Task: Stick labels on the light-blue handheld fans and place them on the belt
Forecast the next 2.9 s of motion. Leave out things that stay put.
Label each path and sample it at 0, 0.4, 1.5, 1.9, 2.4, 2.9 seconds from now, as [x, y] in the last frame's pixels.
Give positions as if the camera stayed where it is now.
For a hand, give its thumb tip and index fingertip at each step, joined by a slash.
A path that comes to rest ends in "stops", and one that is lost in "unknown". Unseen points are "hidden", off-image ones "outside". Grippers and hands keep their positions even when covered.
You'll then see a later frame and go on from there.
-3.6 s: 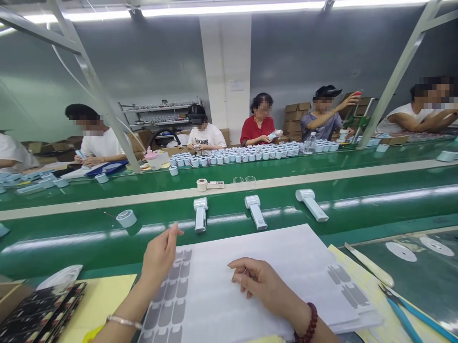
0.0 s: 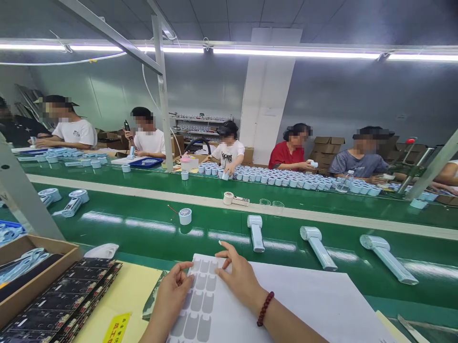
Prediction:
right hand: [220, 272]/[217, 245] [221, 270]/[218, 243] [222, 262]/[224, 245] [222, 263]/[221, 249] [222, 267]/[220, 251] [220, 272]/[218, 255]

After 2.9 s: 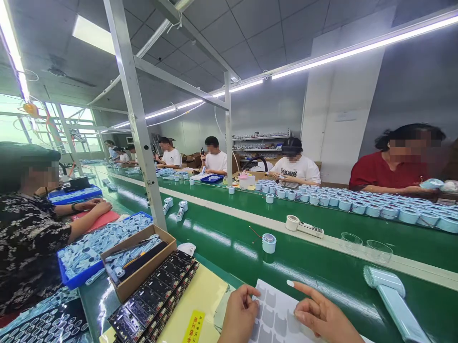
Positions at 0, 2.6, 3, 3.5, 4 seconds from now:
light-blue handheld fan: [181, 210] [203, 211] [250, 264] outside hidden
gray sticker: [281, 305] [292, 325] [297, 302] outside outside
left hand: [260, 305]/[259, 299] [208, 209]/[209, 211] [237, 272]/[248, 279] outside unknown
right hand: [292, 311]/[286, 287] [292, 318]/[285, 284] [298, 294]/[295, 273] outside outside

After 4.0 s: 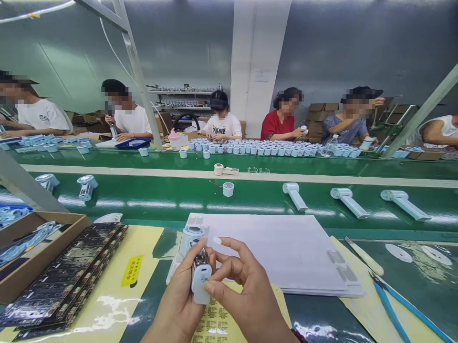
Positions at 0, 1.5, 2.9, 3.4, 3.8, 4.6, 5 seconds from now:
light-blue handheld fan: hidden [199, 264] [187, 286] [191, 266] [192, 261] [174, 197] [181, 194]
small clear printed label: hidden hidden [218, 292] [193, 297] [193, 288] hidden hidden
right hand: [203, 287]/[214, 247] [197, 290]/[220, 235] [219, 288]/[223, 297] [197, 298]/[200, 304] [199, 285]/[199, 294] [216, 234]/[208, 220] [214, 234]/[206, 230]

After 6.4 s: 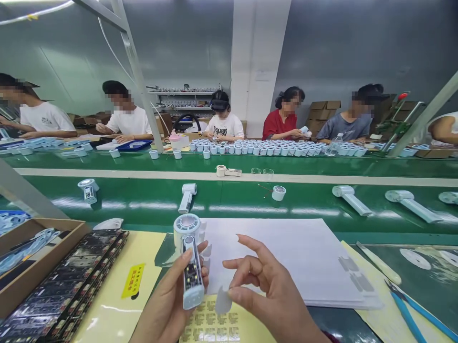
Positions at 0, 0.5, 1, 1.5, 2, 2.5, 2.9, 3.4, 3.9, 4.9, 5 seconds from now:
light-blue handheld fan: [190, 259] [200, 276] [198, 276] [201, 279] [204, 281] [196, 302] [196, 303] [197, 283] [195, 273] [182, 196] [181, 195]
gray sticker: [223, 301] [203, 306] [201, 305] [204, 304] [204, 315] hidden hidden hidden hidden hidden hidden
small clear printed label: hidden hidden hidden hidden hidden [234, 318] [235, 320] [200, 319] [196, 307] hidden hidden
left hand: [195, 252]/[202, 246] [206, 258]/[205, 258] [205, 258]/[205, 254] unknown
right hand: [225, 291]/[233, 241] [210, 304]/[218, 252] [206, 301]/[216, 252] [200, 309]/[216, 248] [204, 332]/[229, 249] [241, 305]/[242, 317] [239, 314]/[243, 327] [204, 321]/[210, 326] [202, 304]/[202, 313] [217, 256]/[206, 241] [218, 256]/[206, 244]

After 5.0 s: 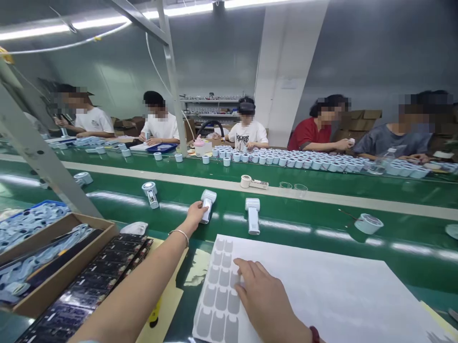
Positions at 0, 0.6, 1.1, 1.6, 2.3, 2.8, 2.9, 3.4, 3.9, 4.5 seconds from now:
light-blue handheld fan: [207, 205] [216, 208] stops
light-blue handheld fan: [150, 193] [154, 189] [182, 197] outside outside outside outside outside outside outside
gray sticker: hidden [235, 283] [237, 285] outside outside outside outside hidden hidden hidden
left hand: [203, 195]/[199, 194] [163, 193]/[157, 194] [181, 209]/[190, 203] [236, 288]/[240, 281] [240, 299]/[237, 298] [239, 305]/[236, 305] [242, 309]/[241, 308] outside/[246, 332] outside outside/[247, 337]
right hand: [246, 285]/[231, 266] [245, 288]/[236, 253] [241, 278]/[245, 252] outside/[281, 300] outside/[263, 305] outside/[269, 305] outside/[282, 302] outside outside outside

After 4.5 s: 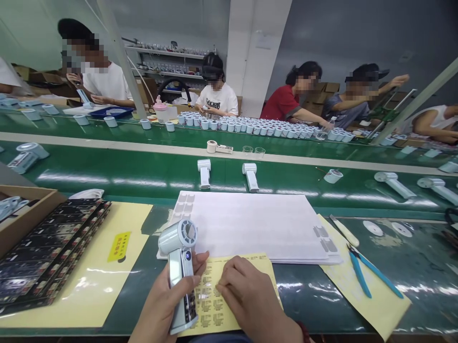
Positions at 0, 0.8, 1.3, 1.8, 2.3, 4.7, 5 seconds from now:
light-blue handheld fan: [181, 271] [181, 270] [188, 251] [183, 235] [179, 219] [202, 175] [202, 175]
light-blue handheld fan: [27, 157] [27, 157] [27, 157] [27, 157] [27, 157] [88, 130] [92, 115]
small clear printed label: [218, 291] [219, 292] [191, 281] [188, 272] hidden hidden hidden
left hand: [204, 271]/[198, 251] [204, 270]/[200, 252] [184, 235]/[190, 231] unknown
right hand: [225, 283]/[222, 296] [222, 285]/[224, 297] [196, 283]/[198, 287] [193, 271]/[193, 276] [206, 223]/[203, 223] [193, 225]/[197, 218] [191, 221]/[197, 211]

